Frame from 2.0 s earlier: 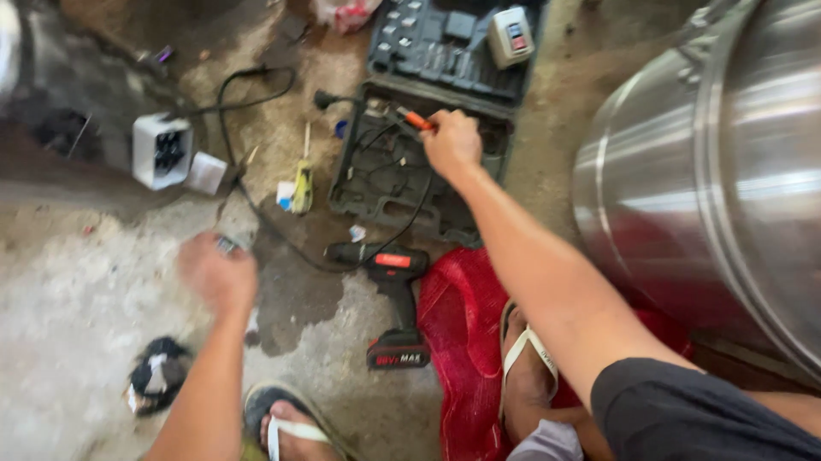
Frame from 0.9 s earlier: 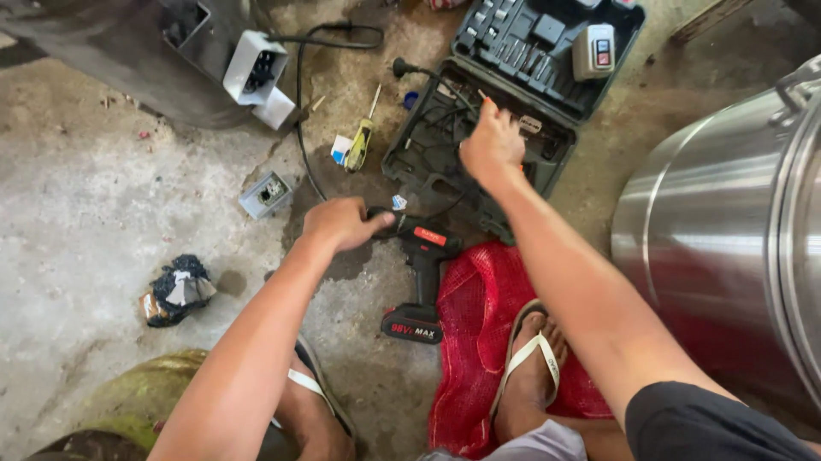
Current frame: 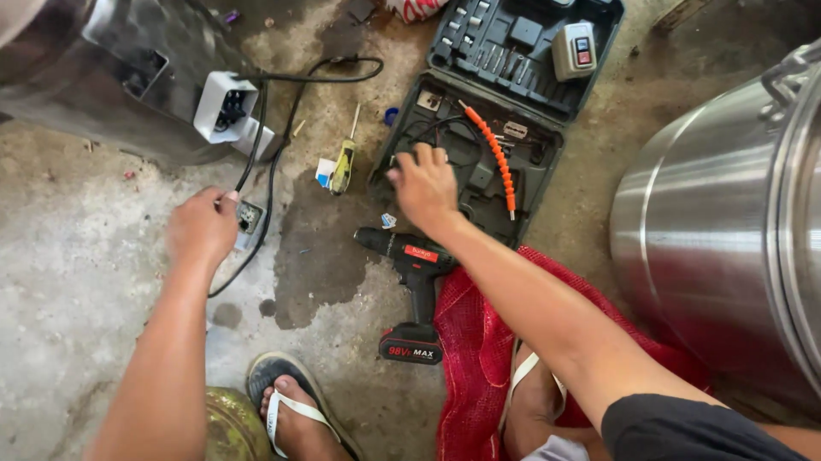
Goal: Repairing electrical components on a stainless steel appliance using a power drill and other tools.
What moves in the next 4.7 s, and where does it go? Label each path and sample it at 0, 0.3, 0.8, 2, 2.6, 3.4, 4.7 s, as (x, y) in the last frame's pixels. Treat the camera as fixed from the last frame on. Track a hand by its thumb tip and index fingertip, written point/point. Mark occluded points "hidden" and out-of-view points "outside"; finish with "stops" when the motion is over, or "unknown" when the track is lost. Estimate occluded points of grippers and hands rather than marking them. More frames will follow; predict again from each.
thick black power cord: (269, 192) (280, 155) (289, 147) (287, 123) stops
orange flexible drill extension: (498, 154) (498, 154) (498, 154) (498, 154) (498, 154) (602, 64) (416, 167)
thin black cable: (443, 125) (443, 125) (443, 125) (494, 58) (419, 121) (400, 93) (287, 55)
left hand: (234, 199)/(231, 203) (275, 225)/(265, 218) (316, 212)/(316, 195) (442, 160)/(432, 133) (372, 84)/(381, 88) (313, 65)/(319, 68) (400, 150)/(415, 132)
right hand: (395, 173)/(405, 160) (464, 157)/(467, 148) (463, 150)/(445, 122) (542, 7)/(536, 1) (513, 70)/(505, 75) (588, 30)/(579, 29) (415, 161)/(419, 156)

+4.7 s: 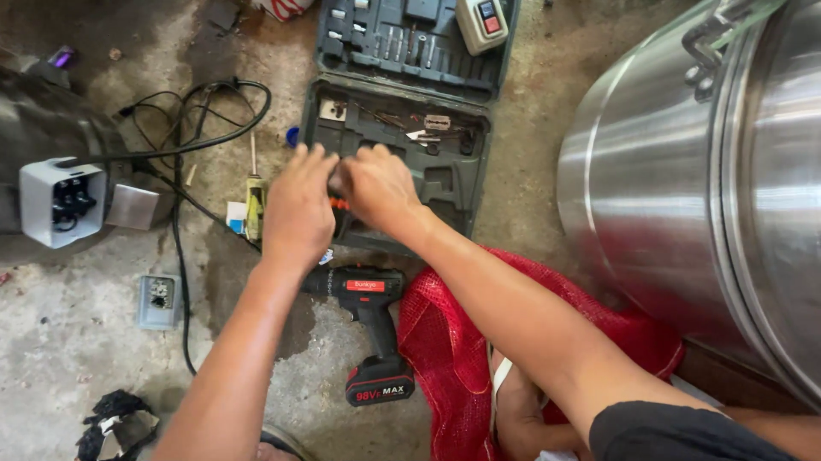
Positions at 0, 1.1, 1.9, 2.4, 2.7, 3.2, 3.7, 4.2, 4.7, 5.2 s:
orange flexible drill extension: (340, 204) (344, 208) (378, 212) (392, 220) (392, 220) (392, 219) (395, 216) (397, 217) stops
left hand: (319, 184)/(332, 159) (349, 210)/(339, 178) (365, 208)/(346, 177) (363, 207)/(345, 183) (362, 207)/(344, 184) (363, 205)/(347, 184) (368, 203)/(349, 181) (368, 204)/(349, 181) (370, 205)/(352, 182) (372, 207)/(356, 186)
right hand: (344, 183)/(348, 175) (348, 169)/(367, 129) (347, 121)/(364, 84) (461, 46)/(447, 27) (457, 58)/(444, 37) (411, 46)/(409, 38) (369, 67)/(380, 60) (382, 56)/(384, 53) (383, 66)/(387, 57) (400, 102)/(391, 99)

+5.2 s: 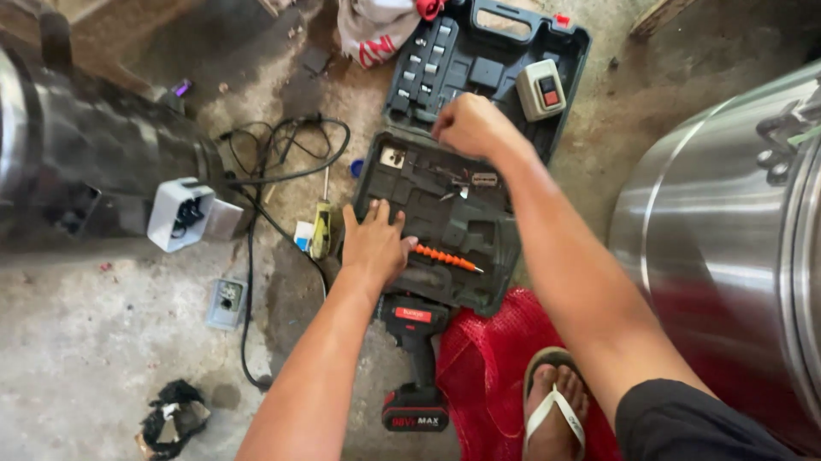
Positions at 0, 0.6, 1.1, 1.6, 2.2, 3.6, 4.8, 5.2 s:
orange flexible drill extension: (439, 255) (436, 261) (441, 258) (442, 257) (443, 252) (443, 252) (417, 249) (417, 249)
left hand: (412, 239)/(399, 218) (409, 242)/(396, 220) (414, 240)/(398, 216) (417, 240)/(401, 216) (418, 239)/(402, 215) (418, 239)/(402, 213) (430, 162)/(407, 117) (425, 154)/(406, 113)
right hand: (446, 144)/(437, 141) (433, 188)/(438, 180) (457, 92)/(455, 93) (462, 90)/(459, 92) (453, 91)/(447, 91) (451, 91)/(449, 86) (422, 93)/(427, 93) (420, 91)/(417, 95)

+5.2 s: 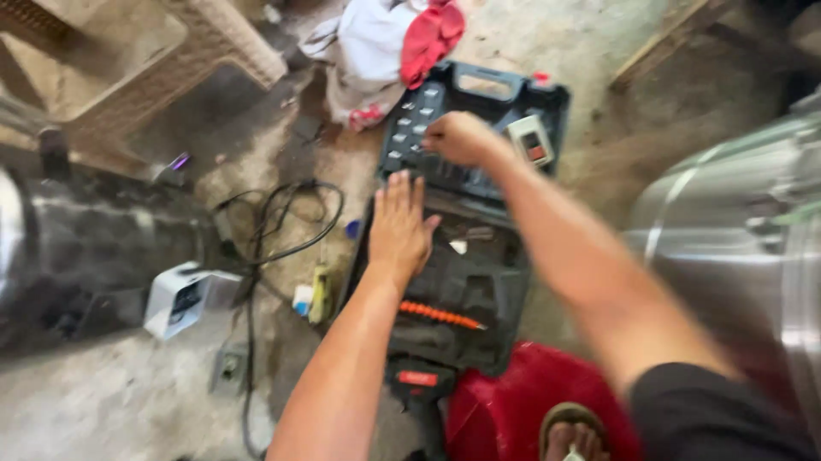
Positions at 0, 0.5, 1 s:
left hand: (440, 213)/(421, 173) (389, 219)/(395, 187) (394, 268)/(394, 238)
right hand: (435, 149)/(432, 151) (443, 160)/(439, 157) (418, 175)/(423, 165)

